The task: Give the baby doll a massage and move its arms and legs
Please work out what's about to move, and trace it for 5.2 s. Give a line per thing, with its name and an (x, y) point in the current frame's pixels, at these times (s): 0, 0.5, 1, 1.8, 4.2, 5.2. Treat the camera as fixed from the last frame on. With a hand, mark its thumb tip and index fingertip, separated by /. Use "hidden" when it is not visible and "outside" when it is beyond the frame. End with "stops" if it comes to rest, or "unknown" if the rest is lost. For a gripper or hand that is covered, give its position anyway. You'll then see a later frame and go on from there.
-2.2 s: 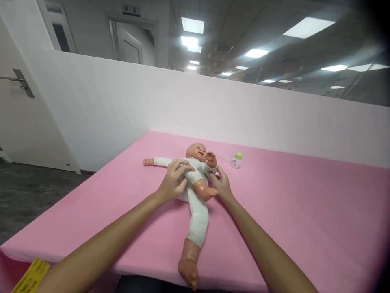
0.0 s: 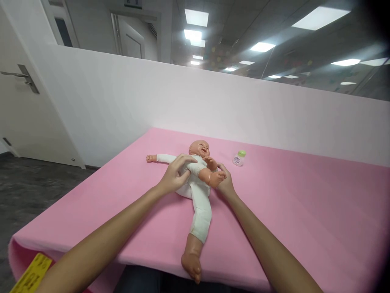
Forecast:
left hand: (188, 169)/(197, 162) (182, 188)/(191, 184) (184, 202)/(195, 196) (176, 164)/(170, 155) (175, 149)/(172, 153) (182, 153)/(182, 151)
right hand: (210, 172)/(212, 166) (228, 162)/(226, 165) (227, 163)/(229, 164) (215, 205)/(200, 193) unknown

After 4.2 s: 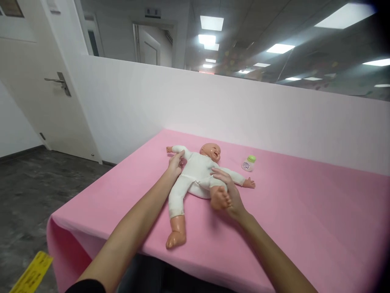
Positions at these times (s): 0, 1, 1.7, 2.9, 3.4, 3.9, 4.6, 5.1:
left hand: (185, 150)/(182, 154) (192, 155)/(191, 153) (192, 156)/(190, 150) (199, 162)/(200, 159) (199, 159)/(198, 159) (198, 158)/(197, 155) (198, 161)/(198, 158) (201, 167)/(204, 160)

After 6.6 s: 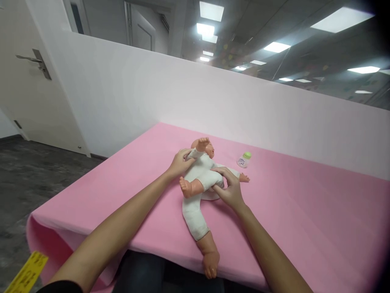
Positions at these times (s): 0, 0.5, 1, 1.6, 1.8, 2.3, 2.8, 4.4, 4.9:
left hand: (195, 158)/(198, 155) (196, 159)/(199, 154) (196, 161)/(200, 156) (200, 161)/(202, 156) (198, 157)/(198, 156) (197, 165)/(200, 159) (187, 152)/(184, 155) (197, 168)/(194, 160) (200, 164)/(196, 161)

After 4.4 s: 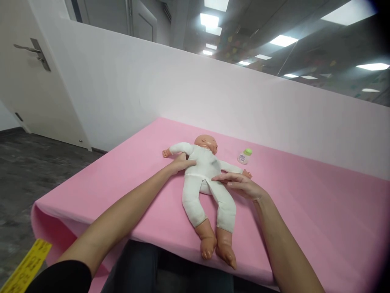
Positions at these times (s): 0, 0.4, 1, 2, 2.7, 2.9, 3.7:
left hand: (198, 163)/(194, 155) (200, 159)/(196, 156) (203, 163)/(201, 159) (203, 162)/(198, 164) (204, 162)/(201, 163) (205, 162)/(200, 164) (206, 162)/(196, 168)
right hand: (227, 184)/(218, 179) (221, 179)/(216, 176) (226, 165)/(235, 179) (225, 167)/(225, 165) (230, 140)/(217, 144) (230, 140)/(217, 142) (224, 138)/(217, 138)

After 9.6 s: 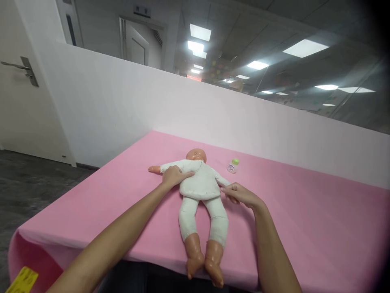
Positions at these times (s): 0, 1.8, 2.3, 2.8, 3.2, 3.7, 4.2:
right hand: (220, 190)/(228, 201) (231, 165)/(230, 159) unknown

